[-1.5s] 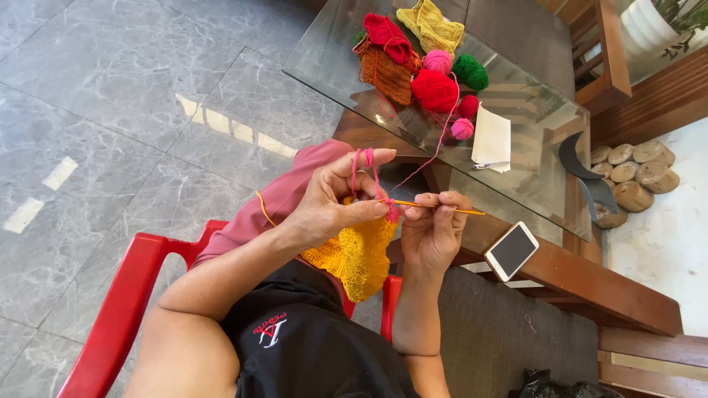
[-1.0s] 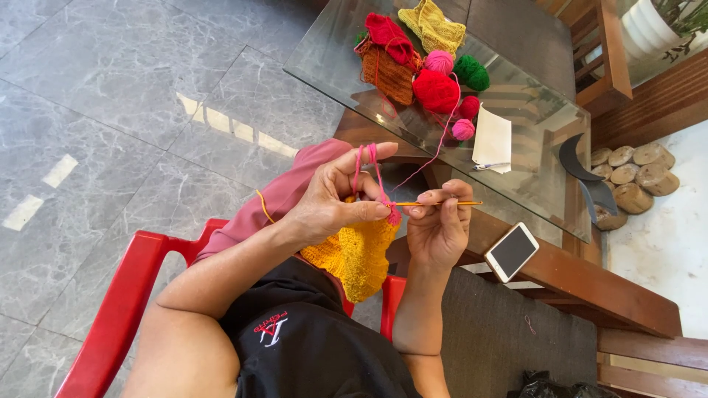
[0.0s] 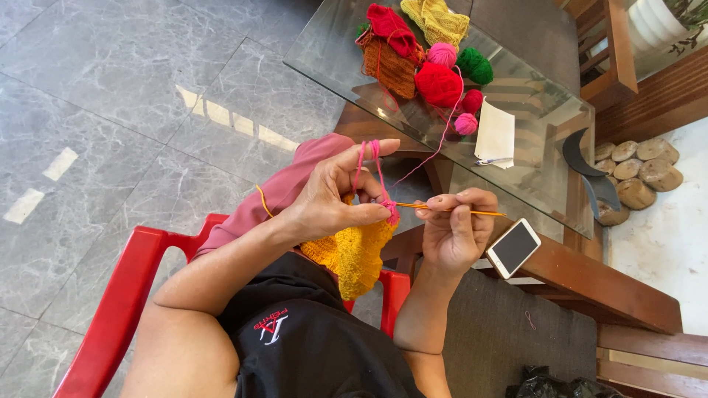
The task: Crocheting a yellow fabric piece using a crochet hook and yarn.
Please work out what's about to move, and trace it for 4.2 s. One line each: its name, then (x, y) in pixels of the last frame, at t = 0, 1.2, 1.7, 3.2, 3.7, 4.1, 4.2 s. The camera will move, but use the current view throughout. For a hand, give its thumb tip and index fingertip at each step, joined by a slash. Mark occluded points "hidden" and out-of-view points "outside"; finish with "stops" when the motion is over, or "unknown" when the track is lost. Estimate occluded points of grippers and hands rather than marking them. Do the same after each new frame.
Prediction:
orange crochet hook: (448, 209) (438, 201) (438, 208) (429, 200) (415, 173) (424, 171) (425, 169)
yellow crocheted piece with pink edging: (354, 249) (358, 249) (351, 253) (363, 247) (358, 231) (372, 219) (373, 218)
pink yarn strand: (375, 163) (376, 166) (379, 176) (380, 169) (347, 159) (353, 152) (352, 151)
left hand: (392, 221)/(396, 143) (393, 221)/(397, 147) (383, 229)/(406, 164) (403, 218)/(402, 159) (370, 173)/(370, 160) (377, 167)/(376, 158) (377, 168)/(376, 158)
right hand: (464, 209)/(466, 198) (459, 198)/(455, 189) (460, 200)/(458, 193) (456, 201)/(454, 192) (480, 225)/(512, 229) (486, 388)/outside (485, 376)/(451, 397)

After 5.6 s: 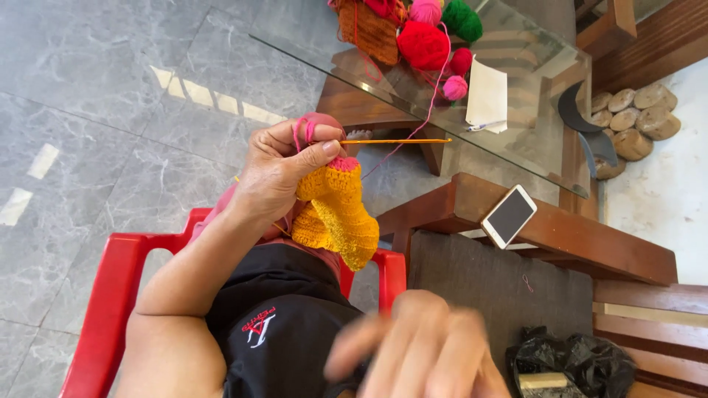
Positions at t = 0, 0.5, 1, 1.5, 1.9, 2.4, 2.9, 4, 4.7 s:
orange crochet hook: (393, 142) (432, 201) (417, 214) (440, 197) (448, 210) (397, 230) (385, 203) (450, 213) (424, 190)
yellow crocheted piece with pink edging: (335, 212) (341, 243) (348, 235) (348, 240) (342, 237) (343, 234) (335, 231) (338, 233) (342, 233)
pink yarn strand: (305, 133) (370, 164) (342, 131) (352, 150) (344, 148) (340, 144) (326, 131) (337, 148) (324, 127)
left hand: (339, 146)/(332, 130) (398, 189)/(404, 166) (373, 196)/(355, 100) (377, 216)/(371, 119) (363, 213)/(361, 118) (360, 179)/(349, 111) (368, 188)/(345, 100) (354, 196)/(368, 138) (365, 196)/(333, 90)
right hand: (464, 304)/(445, 263) (416, 193)/(410, 170) (390, 183)/(396, 181) (432, 196)/(425, 185) (417, 201)/(414, 196) (370, 191)/(372, 188) (374, 193)/(372, 185) (445, 209)/(437, 203) (425, 188)/(417, 181)

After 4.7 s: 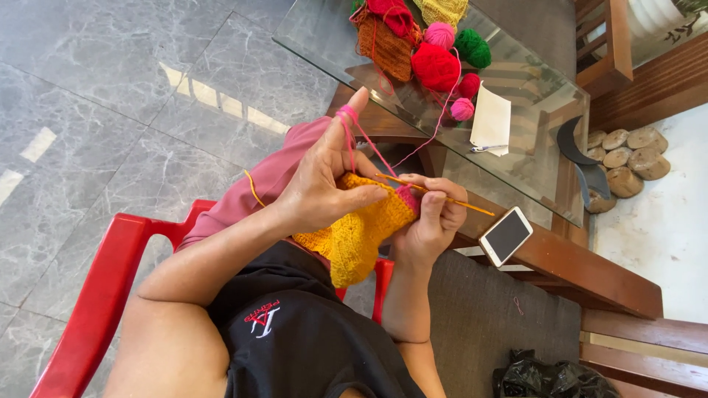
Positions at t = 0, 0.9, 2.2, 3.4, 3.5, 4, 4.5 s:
orange crochet hook: (436, 195) (456, 207) (447, 211) (442, 230) (445, 232) (452, 219) (460, 210)
yellow crocheted piece with pink edging: (356, 229) (355, 226) (354, 226) (353, 229) (349, 228) (352, 233) (371, 239)
pink yarn strand: (352, 125) (358, 137) (362, 146) (367, 150) (368, 152) (370, 156) (364, 171)
left hand: (384, 193)/(363, 92) (378, 199)/(378, 115) (380, 184)/(388, 139) (390, 201)/(396, 137) (384, 199)/(396, 144) (384, 199)/(397, 149) (370, 169)/(335, 176)
right hand: (437, 193)/(430, 186) (466, 208)/(453, 203) (460, 216)/(442, 207) (445, 231)/(433, 216) (448, 234)/(435, 220) (460, 221)/(442, 213) (478, 208)/(459, 208)

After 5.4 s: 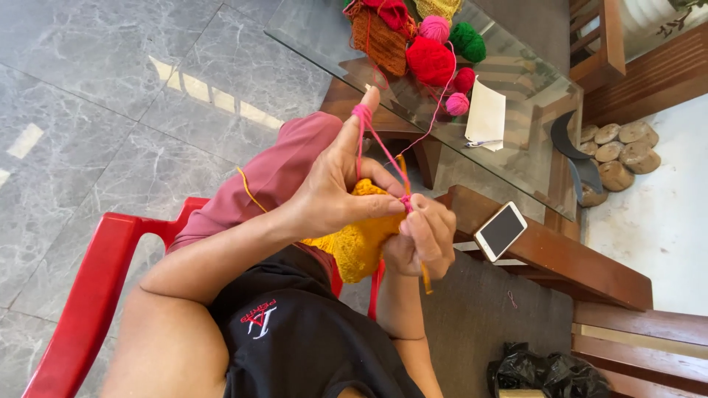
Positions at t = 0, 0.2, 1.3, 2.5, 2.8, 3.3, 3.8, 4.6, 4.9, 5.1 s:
orange crochet hook: (416, 224) (431, 216) (460, 227) (424, 201) (443, 212) (457, 216) (424, 243) (443, 236) (425, 210) (434, 205)
pink yarn strand: (365, 125) (362, 127) (367, 131) (357, 131) (372, 144) (364, 140) (362, 143) (360, 144) (366, 151) (364, 151)
left hand: (402, 204)/(368, 93) (392, 209)/(370, 97) (397, 212)/(383, 99) (381, 206)/(373, 104) (390, 213)/(394, 128) (381, 207)/(390, 123) (377, 190)/(381, 122) (374, 185)/(388, 150) (385, 198)/(395, 144) (386, 199)/(392, 143)
right hand: (417, 223)/(410, 221) (435, 223)/(432, 211) (468, 230)/(462, 219) (439, 207)/(426, 201) (457, 223)/(442, 213) (472, 220)/(449, 214) (407, 232)/(412, 217) (445, 241)/(436, 226) (426, 206)/(418, 200) (442, 206)/(429, 198)

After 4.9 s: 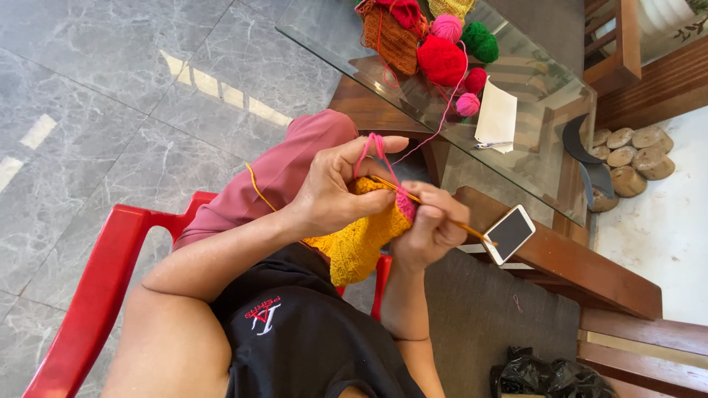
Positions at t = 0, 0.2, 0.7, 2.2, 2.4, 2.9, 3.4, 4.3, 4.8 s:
orange crochet hook: (434, 210) (442, 205) (418, 210) (467, 205) (460, 207) (439, 217) (444, 220) (461, 227) (459, 234)
yellow crocheted piece with pink edging: (360, 232) (361, 230) (366, 228) (369, 233) (367, 233) (367, 235) (367, 232) (348, 234) (343, 242)
pink yarn strand: (375, 149) (373, 149) (383, 144) (364, 156) (363, 177) (378, 131) (369, 127) (380, 143) (388, 156)
left hand: (393, 198)/(405, 143) (394, 198)/(402, 141) (409, 207)/(409, 126) (378, 162)/(356, 166) (367, 191)/(362, 206) (410, 224)/(387, 94) (407, 208)/(381, 97) (390, 209)/(410, 126) (381, 212)/(418, 149)
right hand: (434, 206)/(426, 201) (451, 207)/(437, 198) (410, 210)/(418, 202) (478, 204)/(461, 203) (478, 206)/(460, 205) (454, 223)/(446, 211) (430, 217)/(427, 206) (469, 231)/(454, 216) (465, 243)/(452, 229)

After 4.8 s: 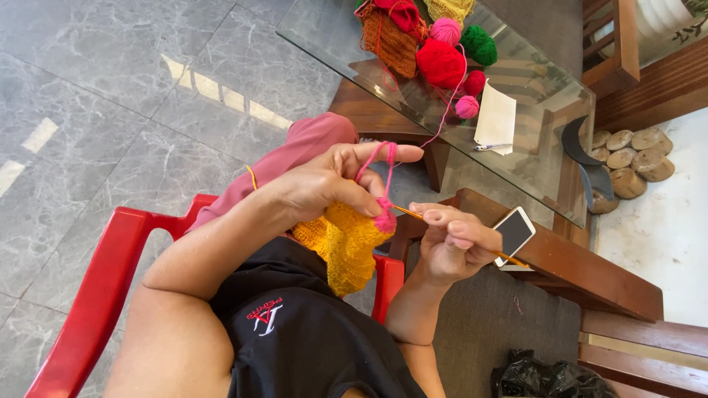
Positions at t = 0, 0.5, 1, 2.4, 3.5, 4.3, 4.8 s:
orange crochet hook: (459, 235) (437, 206) (451, 209) (462, 215) (438, 196) (456, 201) (464, 215)
yellow crocheted piece with pink edging: (344, 243) (357, 235) (364, 230) (361, 230) (365, 224) (360, 231) (360, 229)
pink yarn strand: (388, 158) (385, 142) (379, 147) (372, 162) (378, 147) (375, 149) (371, 148)
left hand: (381, 213)/(418, 152) (402, 211)/(410, 125) (402, 208)/(407, 129) (392, 190)/(394, 168) (402, 200)/(403, 134) (393, 204)/(404, 140) (387, 199)/(399, 140)
right hand: (465, 244)/(452, 230) (441, 210)/(429, 199) (457, 208)/(444, 198) (468, 213)/(449, 200) (451, 211)/(443, 195) (478, 207)/(456, 198) (478, 221)/(458, 213)

